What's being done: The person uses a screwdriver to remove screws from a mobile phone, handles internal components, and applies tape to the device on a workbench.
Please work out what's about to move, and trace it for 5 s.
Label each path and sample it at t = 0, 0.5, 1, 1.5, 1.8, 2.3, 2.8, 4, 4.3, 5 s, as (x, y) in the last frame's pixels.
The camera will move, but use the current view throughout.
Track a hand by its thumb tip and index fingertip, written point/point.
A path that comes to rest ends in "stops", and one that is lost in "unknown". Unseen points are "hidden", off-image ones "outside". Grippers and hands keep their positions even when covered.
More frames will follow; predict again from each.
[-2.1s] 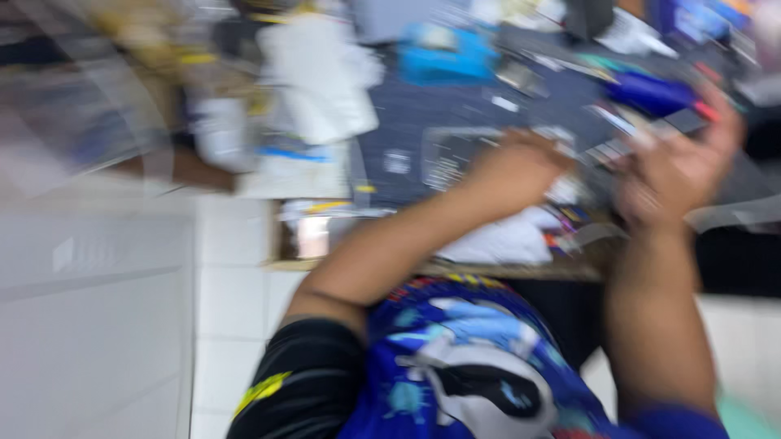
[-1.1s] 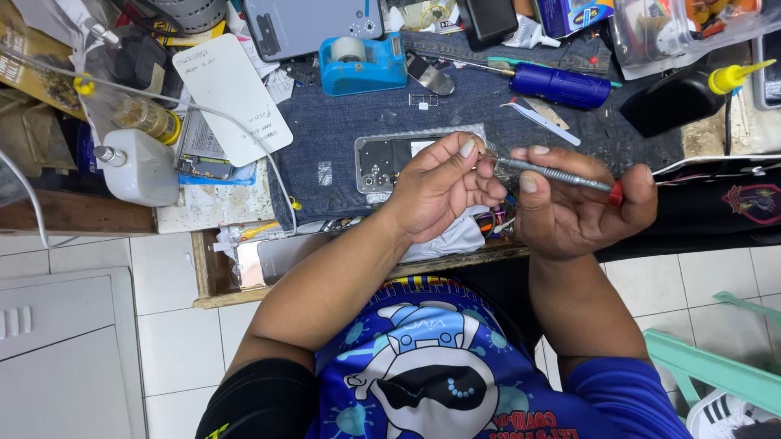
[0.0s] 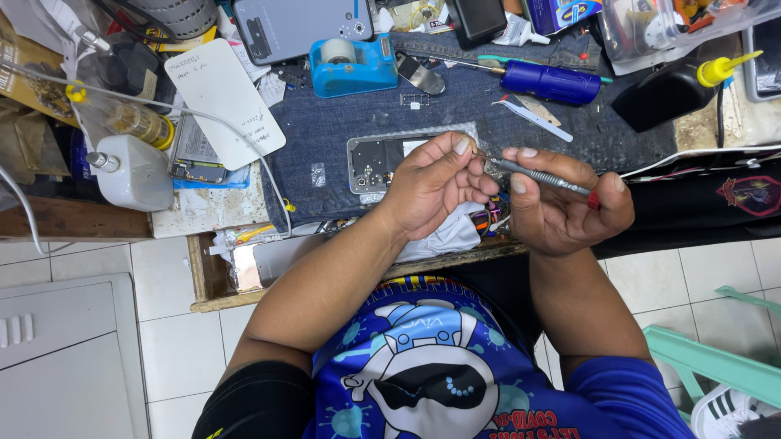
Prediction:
silver precision screwdriver with red cap: (543, 178) (533, 178) (532, 149) (495, 151) (491, 152) (481, 152) (484, 143) (486, 148) (489, 151) (485, 154)
left hand: (462, 142)/(473, 156) (463, 147)/(469, 157) (444, 174)/(468, 158) (440, 180)/(465, 168) (438, 179)/(465, 167) (437, 178)/(462, 168) (474, 169)/(465, 149) (476, 174)/(471, 152) (475, 173)/(477, 152) (472, 176)/(473, 159)
right hand: (518, 178)/(611, 180) (508, 177)/(576, 172) (510, 156)/(572, 118) (481, 158)/(507, 118) (478, 159)/(500, 117) (476, 161)/(483, 117) (469, 155)/(491, 109) (469, 158)/(491, 128) (471, 156)/(498, 136) (472, 163)/(496, 135)

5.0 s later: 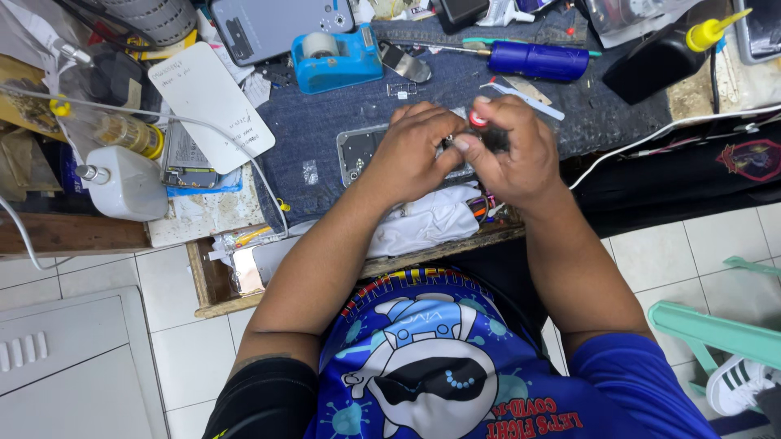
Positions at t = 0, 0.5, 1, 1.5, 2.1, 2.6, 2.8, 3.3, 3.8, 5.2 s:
silver precision screwdriver with red cap: (472, 126) (471, 112) (474, 123) (470, 116) (458, 48) (446, 47) (448, 49) (486, 62) (510, 70) (486, 125)
opened black smartphone: (404, 151) (404, 148) (401, 147) (385, 141) (389, 140) (390, 140) (391, 141) (394, 145) stops
left hand: (462, 150)/(462, 132) (462, 147)/(460, 127) (461, 144)/(463, 130) (391, 173)/(375, 99) (385, 191)/(381, 109) (388, 191)/(383, 110) (388, 191)/(381, 110) (403, 135)/(395, 97) (442, 114)/(440, 106) (439, 145)/(438, 139)
right hand: (459, 136)/(482, 104) (462, 131)/(485, 101) (459, 134)/(487, 111) (464, 130)/(502, 80) (443, 67)/(483, 14) (433, 67)/(466, 12) (436, 67)/(469, 12) (472, 70)/(541, 10) (502, 76)/(581, 22) (471, 134)/(535, 100)

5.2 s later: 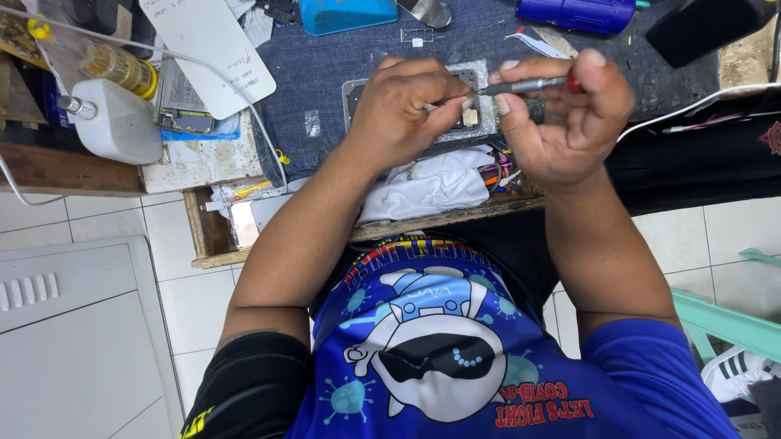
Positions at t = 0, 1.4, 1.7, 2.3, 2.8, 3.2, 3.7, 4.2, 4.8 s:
silver precision screwdriver with red cap: (525, 85) (487, 116) (469, 121) (474, 126) (495, 128) (492, 134) (502, 130) (493, 120) (505, 125)
left hand: (466, 107)/(465, 101) (456, 142)/(473, 122) (468, 132)/(462, 116) (485, 135)/(480, 111) (486, 144)/(488, 123) (488, 153)/(494, 121) (502, 150)/(498, 123) (468, 147)/(472, 94) (418, 168)/(422, 56)
right hand: (504, 97)/(590, 57) (476, 123)/(498, 84) (460, 127)/(487, 93) (472, 136)/(494, 110) (470, 150)/(512, 118) (471, 163)/(518, 120) (477, 167)/(525, 120) (483, 133)/(514, 105) (491, 133)/(529, 108)

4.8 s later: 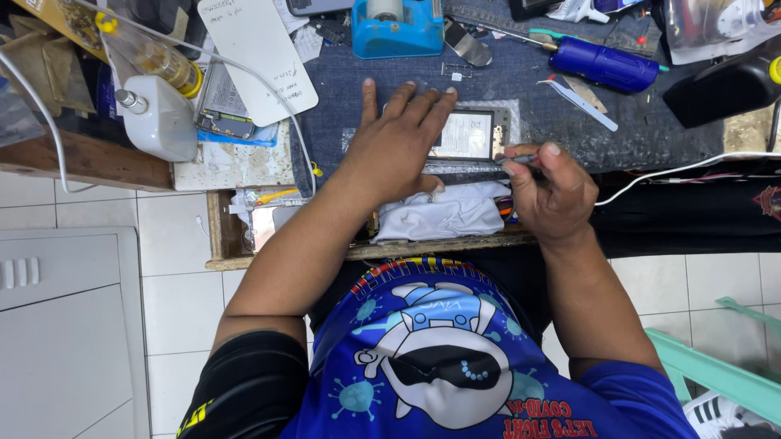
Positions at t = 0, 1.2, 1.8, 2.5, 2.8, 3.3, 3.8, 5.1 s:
silver precision screwdriver with red cap: (522, 159) (617, 119) (475, 74) (502, 93) (499, 105) (490, 113) (489, 111) (440, 127)
opened black smartphone: (439, 134) (383, 145) (380, 165) (384, 143) (383, 140) (382, 141) (379, 139) (356, 127)
bubble wrap sheet: (450, 139) (397, 148) (393, 168) (397, 146) (398, 142) (385, 137) stops
left hand: (434, 189)/(450, 88) (379, 189)/(389, 117) (377, 208)/(385, 136) (385, 187)/(385, 111) (389, 191)/(380, 106) (375, 198)/(361, 114) (383, 201)/(371, 119) (432, 150)/(422, 132)
right hand: (507, 164)/(547, 146) (600, 123)/(698, 97) (459, 77)/(511, 22) (491, 96)/(550, 40) (490, 108)/(542, 55) (481, 114)/(530, 61) (480, 113)/(529, 59) (431, 134)/(445, 105)

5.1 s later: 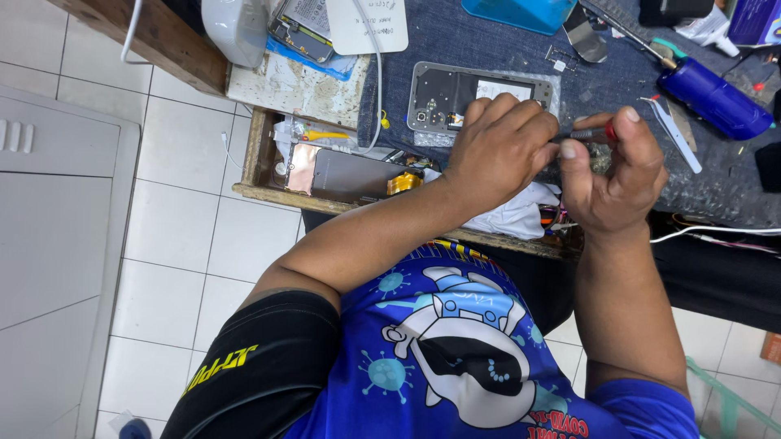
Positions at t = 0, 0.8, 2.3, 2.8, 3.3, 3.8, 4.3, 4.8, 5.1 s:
silver precision screwdriver with red cap: (592, 137) (599, 141) (571, 157) (565, 160) (560, 167) (660, 139) (618, 119) (615, 135) (615, 135)
opened black smartphone: (481, 104) (486, 105) (488, 120) (497, 111) (496, 118) (489, 117) (495, 121) (516, 137) (577, 134)
bubble wrap sheet: (487, 111) (487, 111) (487, 111) (497, 117) (505, 125) (502, 124) (511, 155) stops
left hand: (553, 155)/(552, 133) (566, 155)/(569, 129) (561, 168)/(573, 146) (515, 176)/(535, 105) (483, 170)/(503, 83) (475, 168)/(498, 83) (443, 163)/(482, 82) (491, 175)/(568, 71) (560, 165)/(678, 15)
right hand: (567, 139)/(622, 117) (567, 143)/(627, 126) (568, 155)/(616, 141) (567, 161)/(627, 152) (563, 168)/(633, 167) (645, 142)/(741, 118) (611, 136)/(642, 97) (502, 191)/(523, 103) (557, 191)/(585, 104)

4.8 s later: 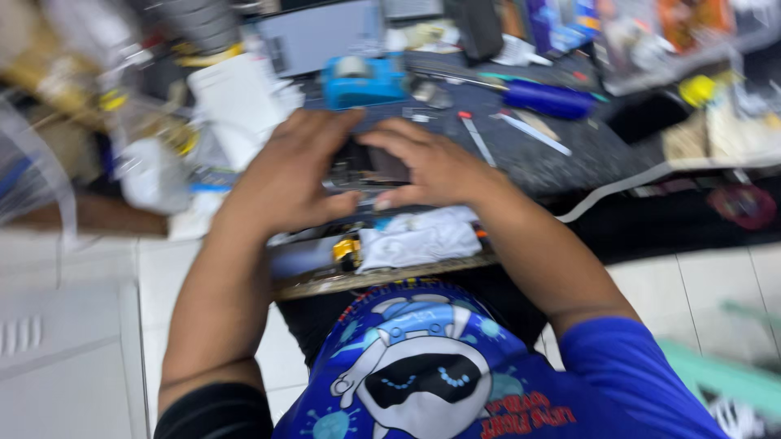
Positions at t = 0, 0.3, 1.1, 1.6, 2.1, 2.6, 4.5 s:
opened black smartphone: (364, 165) (383, 146) (429, 71) outside outside outside (392, 57)
bubble wrap sheet: (372, 185) (372, 185) (370, 174) (367, 166) (372, 170) (378, 156) (288, 176)
left hand: (353, 200)/(357, 109) (384, 172)/(372, 53) (363, 157)/(352, 112) (328, 103)/(328, 96) (369, 202)/(373, 153) (382, 193)/(383, 149) (426, 197)/(458, 169)
right hand: (386, 208)/(366, 138) (404, 191)/(389, 123) (471, 62)/(403, 56) outside outside outside (358, 56)/(347, 28)

